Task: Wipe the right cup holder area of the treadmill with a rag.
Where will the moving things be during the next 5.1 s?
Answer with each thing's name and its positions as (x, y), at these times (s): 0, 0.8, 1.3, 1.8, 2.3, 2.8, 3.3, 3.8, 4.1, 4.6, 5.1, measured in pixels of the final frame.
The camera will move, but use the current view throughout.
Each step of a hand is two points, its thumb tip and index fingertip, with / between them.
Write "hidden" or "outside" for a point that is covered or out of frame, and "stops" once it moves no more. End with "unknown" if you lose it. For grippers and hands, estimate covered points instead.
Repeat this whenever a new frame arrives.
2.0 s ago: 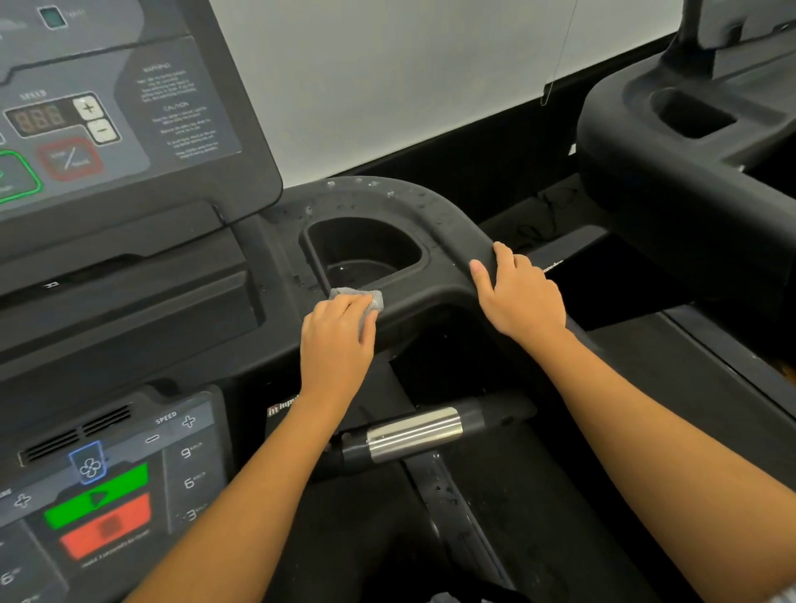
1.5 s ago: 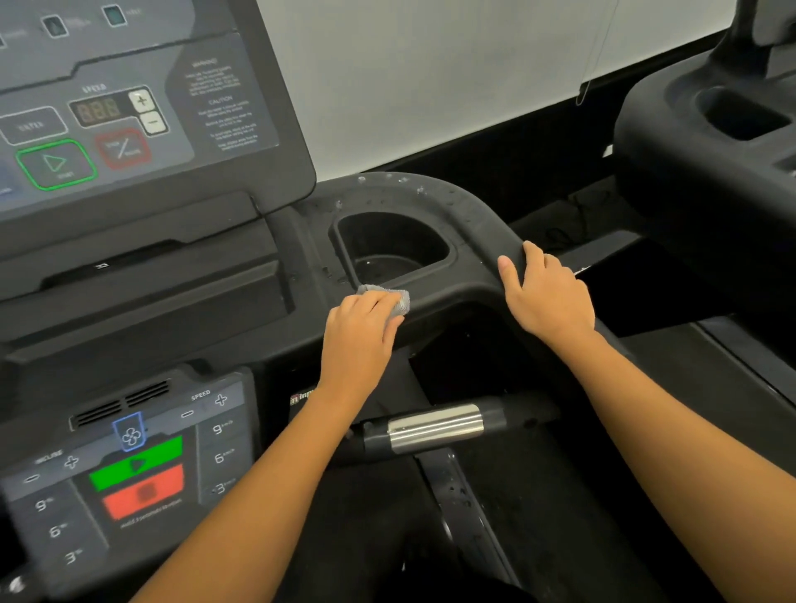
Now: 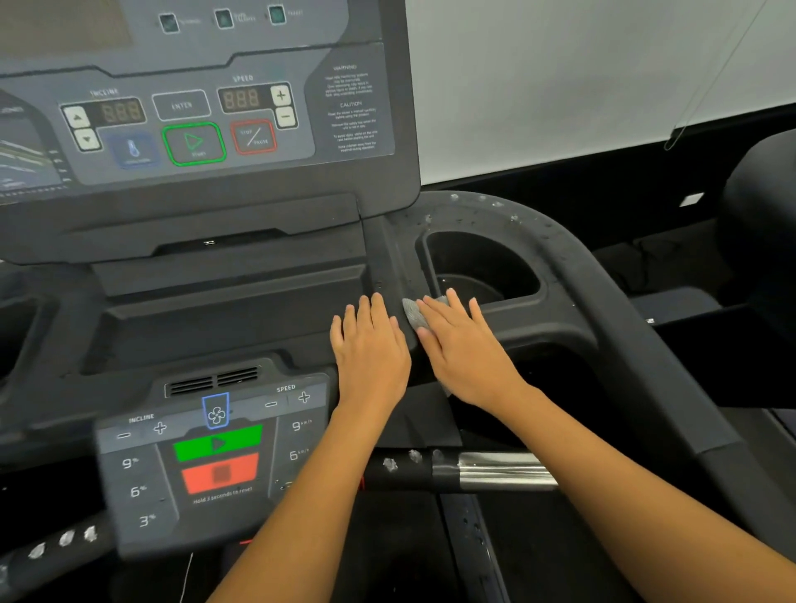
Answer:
grey cleaning rag: (419, 312) (393, 290) (377, 287) (374, 288) (426, 278) (401, 254) (390, 283) (375, 252) (400, 241) (395, 230) (430, 217)
left hand: (392, 315)/(374, 298) (372, 303)/(348, 266) (344, 315)/(341, 314) (345, 314)/(345, 316) (373, 307)/(368, 294) (398, 294)/(379, 263) (384, 285)/(366, 255) (392, 289)/(377, 256) (398, 282)/(383, 251) (416, 281)/(408, 252) (416, 280)/(409, 255)
right hand: (421, 326)/(420, 293) (389, 280)/(382, 253) (379, 283)/(374, 261) (375, 281)/(373, 262) (420, 267)/(420, 247) (410, 267)/(401, 248) (391, 266)/(382, 252) (384, 256)/(380, 245) (404, 234)/(399, 216) (402, 227)/(396, 220) (435, 217)/(430, 197)

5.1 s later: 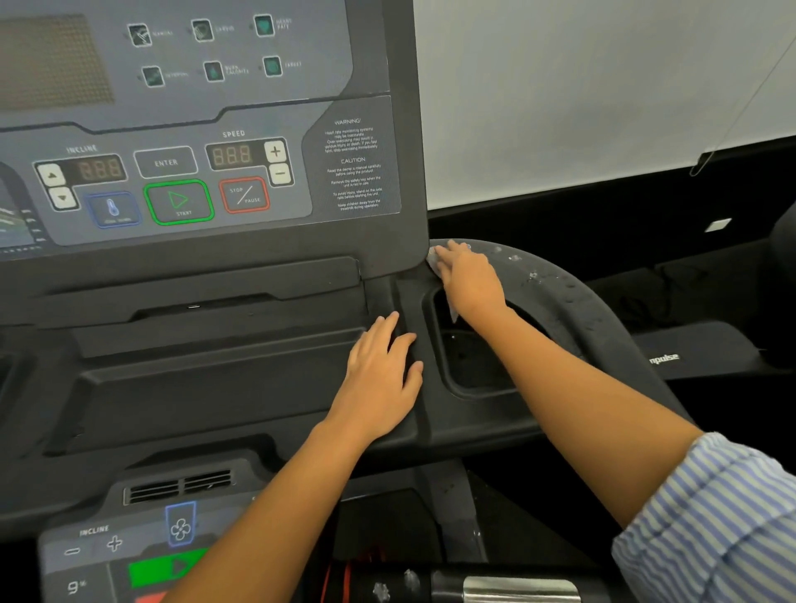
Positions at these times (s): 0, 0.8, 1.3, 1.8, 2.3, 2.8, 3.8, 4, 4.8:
grey cleaning rag: (439, 269) (426, 282) (489, 280) (490, 280) (501, 282) (485, 277) (523, 249) (564, 272) (613, 314)
left hand: (420, 353)/(414, 320) (422, 355)/(416, 319) (465, 317)/(457, 286) (500, 274)/(491, 267) (477, 280)/(496, 266) (467, 276)/(473, 257) (528, 263)/(523, 242) (561, 285)/(565, 259) (608, 327)/(621, 299)
right hand: (445, 270)/(440, 247) (423, 259)/(416, 232) (500, 255)/(503, 232) (579, 270)/(540, 272) (624, 295)/(606, 309) (642, 295)/(607, 312) (648, 293)/(607, 314) (651, 290)/(606, 318) (671, 290)/(620, 306)

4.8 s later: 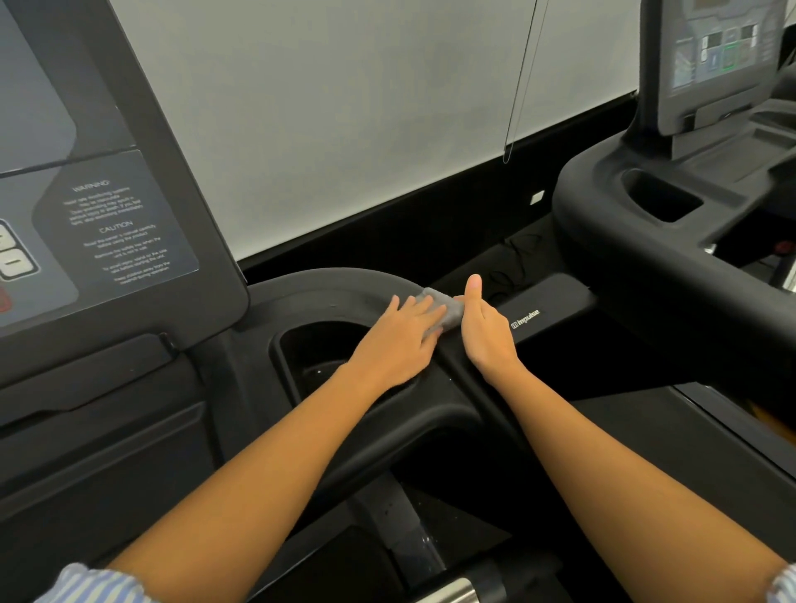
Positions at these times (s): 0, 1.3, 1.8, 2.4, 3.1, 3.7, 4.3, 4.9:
grey cleaning rag: (442, 310) (435, 339) (401, 321) (421, 338) (360, 303) (306, 358) (338, 405) (349, 409)
left hand: (439, 323)/(445, 294) (396, 334)/(414, 313) (307, 385)/(275, 346) (307, 387)/(270, 351) (298, 381)/(273, 349) (267, 392)/(258, 343) (276, 391)/(268, 346) (281, 376)/(271, 336)
right hand: (475, 276)/(450, 298) (426, 325)/(427, 286) (410, 338)/(390, 309) (437, 363)/(416, 325) (362, 318)/(351, 300) (314, 370)/(307, 348) (342, 398)/(321, 405) (350, 412)/(333, 423)

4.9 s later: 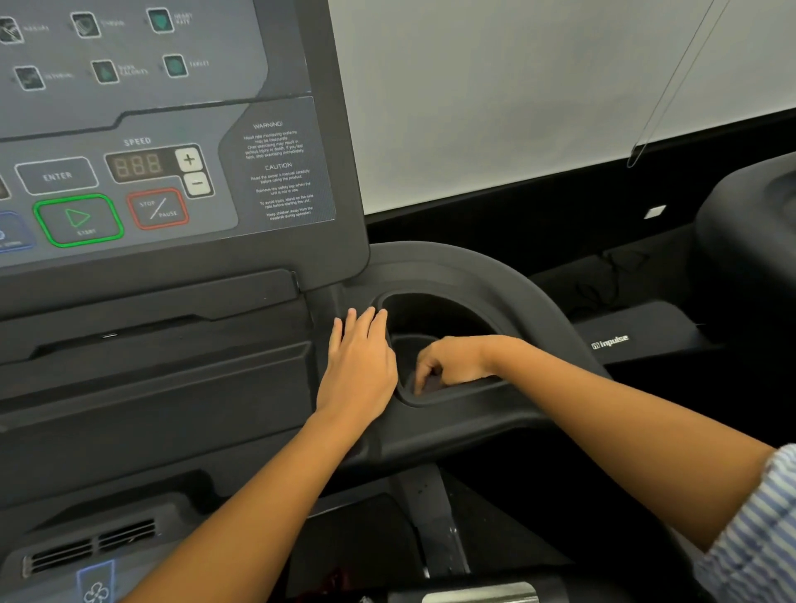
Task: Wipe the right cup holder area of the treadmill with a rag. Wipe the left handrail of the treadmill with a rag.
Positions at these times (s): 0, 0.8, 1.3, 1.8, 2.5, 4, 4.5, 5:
grey cleaning rag: (432, 384) (474, 375) (437, 380) (460, 375) (433, 367) outside (368, 586) outside
left hand: (382, 336)/(379, 297) (381, 335)/(380, 300) (381, 332)/(380, 298) (381, 331)/(379, 299) (387, 322)/(407, 308) outside/(382, 577) (351, 596)/(342, 575) (443, 592)/(463, 585)
right hand: (433, 387)/(414, 393) (448, 385)/(440, 395) (446, 369)/(427, 387) (435, 386)/(441, 400) (436, 347)/(409, 340) (512, 527)/(500, 538) (505, 543)/(494, 544) (559, 577)/(526, 547)

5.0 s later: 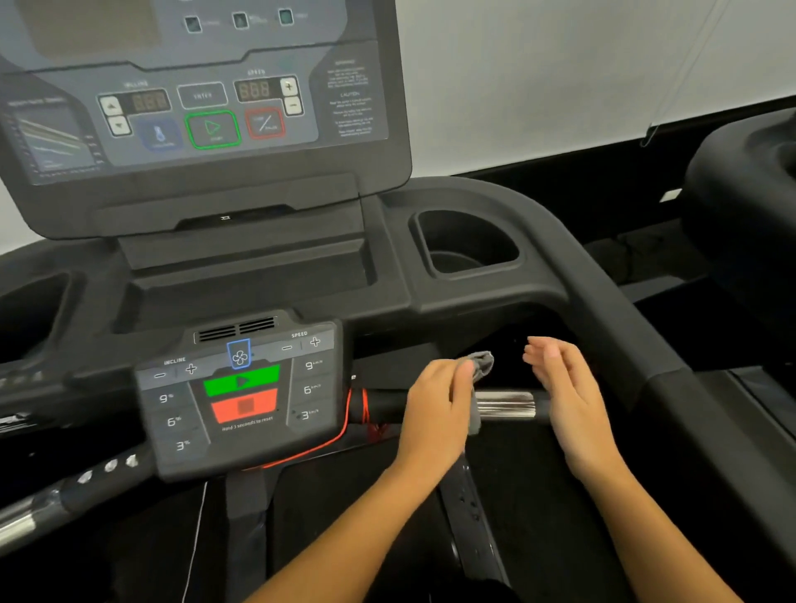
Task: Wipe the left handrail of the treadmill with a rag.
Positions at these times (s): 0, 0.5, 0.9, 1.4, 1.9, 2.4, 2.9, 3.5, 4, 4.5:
grey cleaning rag: (476, 375) (567, 390) (543, 423) (544, 393) (489, 407) (383, 376) (201, 435) (29, 356) (115, 323) (149, 294)
left hand: (467, 363)/(480, 370) (471, 361)/(480, 354) (427, 367)/(422, 386) (416, 358)/(413, 381) (417, 352)/(433, 355) (373, 358)/(375, 339) (182, 428)/(128, 420) (30, 338)/outside (118, 337)/(128, 321) (145, 308)/(153, 276)
right hand: (546, 344)/(525, 335) (558, 395)/(568, 352) (463, 390)/(456, 375) (553, 394)/(543, 376) (478, 394)/(465, 374) (402, 306)/(377, 313) (229, 371)/(214, 367) (141, 274)/(124, 271) (161, 304)/(172, 292) (163, 291)/(184, 288)

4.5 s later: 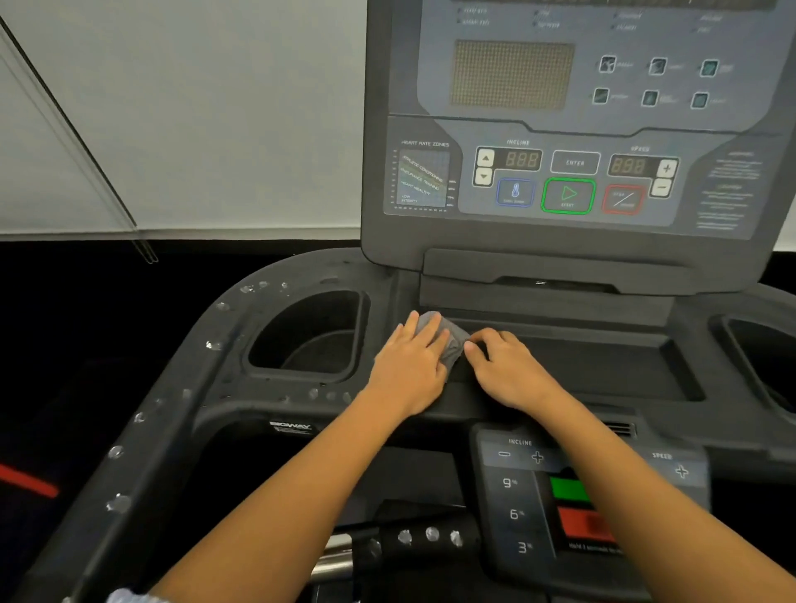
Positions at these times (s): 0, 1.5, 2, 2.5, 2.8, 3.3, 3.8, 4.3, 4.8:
grey cleaning rag: (443, 339) (402, 374) (401, 378) (346, 389) (328, 388) (361, 341) (365, 343) (367, 338) (371, 300)
left hand: (441, 355)/(445, 321) (407, 379)/(400, 335) (405, 390)/(401, 348) (341, 445)/(348, 387) (325, 453)/(330, 394) (361, 382)/(363, 337) (375, 355)/(368, 321) (379, 352)/(369, 323) (383, 307)/(380, 278)
right hand: (465, 343)/(467, 339) (429, 339)/(436, 315) (411, 340)/(416, 318) (390, 340)/(394, 318) (380, 340)/(384, 321) (391, 339)/(391, 316) (391, 340)/(395, 308) (392, 331)/(394, 307) (391, 326)/(395, 302)

